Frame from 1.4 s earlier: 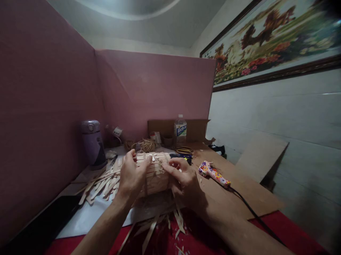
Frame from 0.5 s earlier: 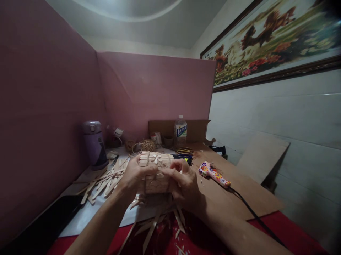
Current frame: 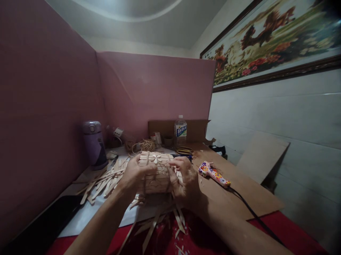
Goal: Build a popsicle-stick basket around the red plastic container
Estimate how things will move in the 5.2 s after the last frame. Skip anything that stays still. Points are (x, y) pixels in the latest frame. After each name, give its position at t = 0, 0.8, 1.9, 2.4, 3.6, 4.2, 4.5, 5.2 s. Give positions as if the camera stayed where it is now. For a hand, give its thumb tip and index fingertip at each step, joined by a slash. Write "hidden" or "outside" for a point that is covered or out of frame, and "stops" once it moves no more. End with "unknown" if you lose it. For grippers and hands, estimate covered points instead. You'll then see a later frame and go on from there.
right hand: (172, 171)/(168, 165) (170, 176)/(163, 174) (173, 168)/(170, 169) (176, 166)/(173, 166) (175, 170)/(170, 164) (172, 173)/(166, 169) (173, 173)/(168, 170) (176, 169)/(172, 167)

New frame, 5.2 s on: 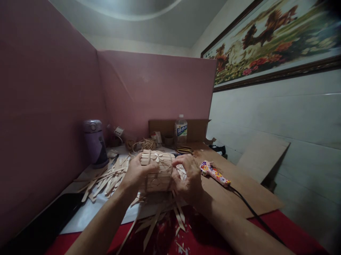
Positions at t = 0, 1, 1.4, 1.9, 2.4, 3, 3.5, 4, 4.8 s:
left hand: (160, 166)/(157, 158) (160, 166)/(157, 157) (160, 166)/(157, 157) (159, 166)/(156, 157) (161, 166)/(156, 157) (160, 166)/(157, 157) (161, 166)/(157, 156) (162, 164)/(157, 155) (165, 159)/(157, 153)
right hand: (176, 168)/(173, 166) (177, 167)/(174, 166) (176, 168)/(174, 159) (175, 174)/(170, 168) (170, 178)/(167, 166) (175, 168)/(169, 168) (174, 167)/(172, 166) (174, 168)/(165, 163) (170, 171)/(163, 165)

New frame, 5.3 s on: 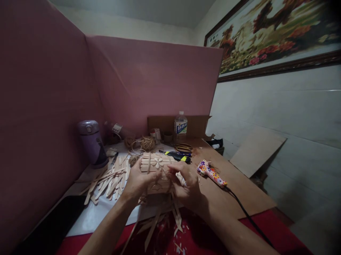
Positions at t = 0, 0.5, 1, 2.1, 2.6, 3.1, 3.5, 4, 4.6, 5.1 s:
left hand: (165, 172)/(155, 160) (164, 172)/(155, 159) (163, 172)/(153, 158) (162, 171)/(153, 152) (164, 173)/(156, 161) (162, 173)/(154, 161) (163, 172)/(154, 161) (161, 172)/(154, 162) (163, 175)/(155, 163) (163, 173)/(154, 165)
right hand: (172, 174)/(167, 169) (171, 171)/(168, 166) (170, 168)/(171, 158) unknown

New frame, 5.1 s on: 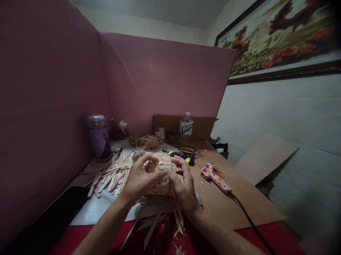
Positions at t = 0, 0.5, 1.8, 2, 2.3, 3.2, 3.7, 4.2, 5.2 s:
floral hot glue gun: (214, 176) (214, 176) (214, 176) (214, 176) (214, 175) (204, 166) (195, 169) (192, 169) (190, 169)
right hand: (171, 168)/(171, 161) (171, 170)/(171, 161) (174, 174)/(173, 174) (202, 169)/(201, 173) (216, 178)/(219, 173) (211, 175)/(207, 182) (196, 178)/(202, 188) (194, 177)/(200, 188) (189, 178)/(197, 188)

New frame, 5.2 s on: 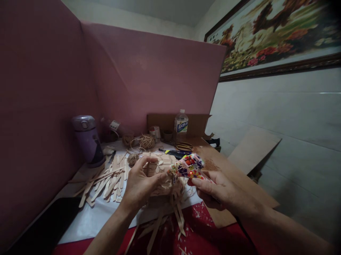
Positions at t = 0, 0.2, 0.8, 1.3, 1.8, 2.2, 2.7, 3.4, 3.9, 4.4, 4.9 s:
floral hot glue gun: (191, 168) (191, 168) (192, 167) (193, 167) (195, 167) (194, 168) (197, 165) (194, 169) (193, 170) (196, 165) (215, 153)
right hand: (192, 178)/(200, 187) (191, 178)/(201, 187) (191, 178)/(196, 184) (192, 177)/(200, 185) (195, 177)/(202, 186) (194, 178)/(200, 186) (197, 176)/(201, 185) (194, 179)/(200, 190) (193, 180)/(199, 189) (194, 176)/(201, 188) (216, 158)/(214, 165)

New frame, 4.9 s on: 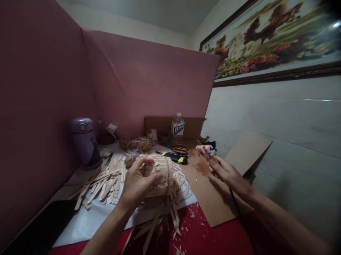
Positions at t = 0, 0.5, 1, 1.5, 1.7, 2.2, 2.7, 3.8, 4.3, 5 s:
floral hot glue gun: (208, 154) (209, 181) (213, 184) stops
right hand: (209, 159)/(207, 166) (212, 182)/(208, 176) (173, 179)/(172, 183) (171, 177)/(169, 179) (170, 177)/(168, 179) (172, 177)/(170, 180) (165, 173)/(171, 174) (171, 177)/(172, 182) (171, 184)/(168, 186) (171, 190)/(163, 184)

